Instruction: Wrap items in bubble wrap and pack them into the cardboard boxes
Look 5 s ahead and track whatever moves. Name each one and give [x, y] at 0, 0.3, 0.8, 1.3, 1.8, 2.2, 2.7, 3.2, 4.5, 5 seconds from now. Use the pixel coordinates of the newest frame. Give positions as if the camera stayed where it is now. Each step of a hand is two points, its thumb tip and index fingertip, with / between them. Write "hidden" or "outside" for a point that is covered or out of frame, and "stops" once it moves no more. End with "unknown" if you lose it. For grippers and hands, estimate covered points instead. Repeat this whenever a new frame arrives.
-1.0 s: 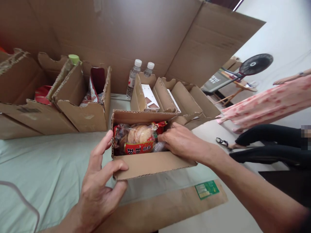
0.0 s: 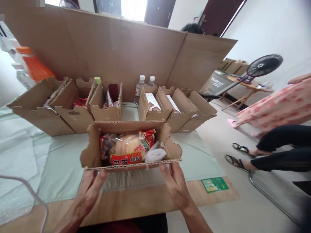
cardboard box with rice cracker bag: [131, 148] [162, 116] [160, 116] [122, 149] [133, 138] [131, 104] stops
cardboard box with white and maroon pouch: [107, 104] [107, 104] [107, 104] [107, 104] [107, 104] [107, 104] [107, 104] [106, 130] [157, 129] [157, 129]
bubble wrap roll: [155, 154] [152, 149] [145, 140] [140, 132] [138, 121] [135, 98] stops
left hand: [107, 161]/[105, 145] [122, 142]/[114, 113] [112, 144]/[100, 110] [112, 204]/[94, 177] [144, 202]/[127, 173] [141, 153]/[140, 141] [133, 191]/[141, 182] [88, 189]/[85, 175] [122, 175]/[127, 158] [107, 196]/[112, 187]
right hand: [161, 158]/[161, 143] [186, 138]/[188, 122] [191, 134]/[192, 112] [147, 136]/[151, 124] [149, 133]/[143, 126] [153, 135]/[149, 135] [116, 122]/[114, 109] [117, 154]/[113, 159] [161, 174]/[160, 167] [62, 166]/[51, 170]

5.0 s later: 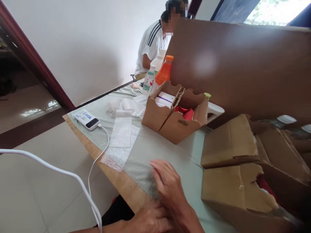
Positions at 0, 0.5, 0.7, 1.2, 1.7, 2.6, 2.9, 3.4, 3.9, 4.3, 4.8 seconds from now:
small bubble wrap sheet: [121, 131] [124, 123] [140, 143] [176, 210] [178, 207] [173, 207] [172, 216] [166, 221] outside outside [274, 205]
left hand: outside/[179, 229] outside/[174, 222] [135, 172]/[148, 167] [169, 200]/[161, 173] [161, 206]/[168, 191] [164, 223]/[171, 212] [162, 209]/[166, 199] [171, 226]/[156, 188] outside/[197, 226] outside outside
right hand: [155, 168]/[147, 164] [134, 133]/[129, 133] [160, 159]/[155, 157] outside outside/[189, 222] [181, 231]/[174, 218] outside/[174, 216] outside/[171, 229] outside outside [304, 217]/[287, 213]

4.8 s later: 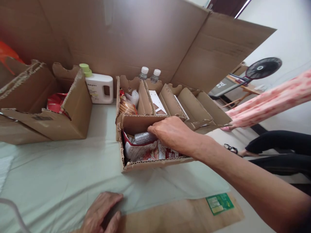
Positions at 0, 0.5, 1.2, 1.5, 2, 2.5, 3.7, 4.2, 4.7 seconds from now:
cardboard box with white and maroon pouch: [153, 146] [153, 146] [160, 151] [137, 188] outside hidden [81, 136] [92, 113] [92, 113]
cardboard box with red snack bag: [58, 105] [58, 105] [58, 105] [58, 105] [58, 105] [58, 105] [58, 105] [58, 105] [50, 103]
small bubble wrap sheet: [144, 138] [149, 138] [149, 137] [127, 165] [160, 178] [166, 165] [78, 131] [88, 106] [88, 106]
left hand: [117, 211]/[123, 197] [117, 213]/[125, 200] [140, 174]/[124, 141] [98, 217]/[100, 178] unknown
right hand: [157, 132]/[154, 136] [166, 134]/[161, 135] [177, 163]/[172, 149] [168, 204]/[164, 179] outside/[222, 204] unknown

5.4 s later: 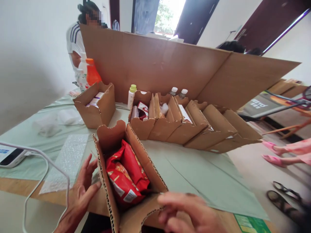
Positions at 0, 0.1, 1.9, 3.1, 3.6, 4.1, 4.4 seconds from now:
cardboard box with red snack bag: [127, 178] [126, 176] [166, 142] stops
long bubble wrap sheet: [66, 162] [66, 162] [66, 162] [65, 158] [150, 179] [152, 179] [155, 180]
left hand: [99, 176]/[90, 156] [102, 179]/[97, 159] [143, 163]/[136, 148] [92, 208]/[99, 198] [122, 196]/[128, 189] [137, 182]/[141, 178] [136, 181]/[140, 177]

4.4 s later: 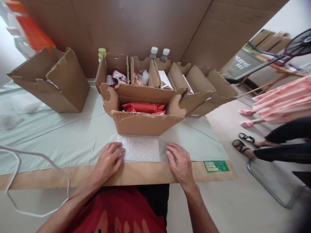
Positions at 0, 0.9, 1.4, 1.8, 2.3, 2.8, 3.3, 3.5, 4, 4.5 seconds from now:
long bubble wrap sheet: [138, 149] [139, 148] [133, 148] [133, 151] [121, 170] [132, 150] [138, 149] [139, 148] [136, 161] [138, 170]
left hand: [120, 153]/[125, 149] [122, 136]/[116, 120] [111, 148]/[109, 144] [109, 150]/[109, 149] [109, 144]/[111, 134] [101, 147]/[102, 139] [119, 151]/[124, 150] [115, 148]/[116, 144] [110, 151]/[113, 150] [121, 161]/[136, 155]
right hand: [168, 150]/[164, 147] [159, 129]/[160, 124] [151, 142]/[151, 138] [152, 149]/[151, 147] [137, 183]/[132, 169] [156, 152]/[151, 145] [155, 150]/[151, 145] [162, 145]/[159, 138] [156, 161]/[155, 153] [146, 193]/[141, 186]

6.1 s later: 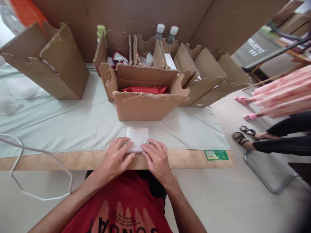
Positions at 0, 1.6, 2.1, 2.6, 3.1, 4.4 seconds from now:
cardboard box with red snack bag: [145, 95] [148, 96] [150, 98] [149, 96] [149, 92] [69, 119]
long bubble wrap sheet: [138, 140] [233, 82] [128, 90] [125, 98] [127, 97] [53, 132]
left hand: [131, 151]/[134, 144] [125, 105]/[130, 101] [124, 112]/[131, 109] [124, 113]/[121, 95] [131, 113]/[117, 97] [65, 144]/[63, 137]
right hand: [145, 151]/[140, 147] [237, 78]/[252, 65] [132, 85]/[135, 86] [127, 91]/[132, 95] [175, 111]/[179, 101] [105, 118]/[106, 102]

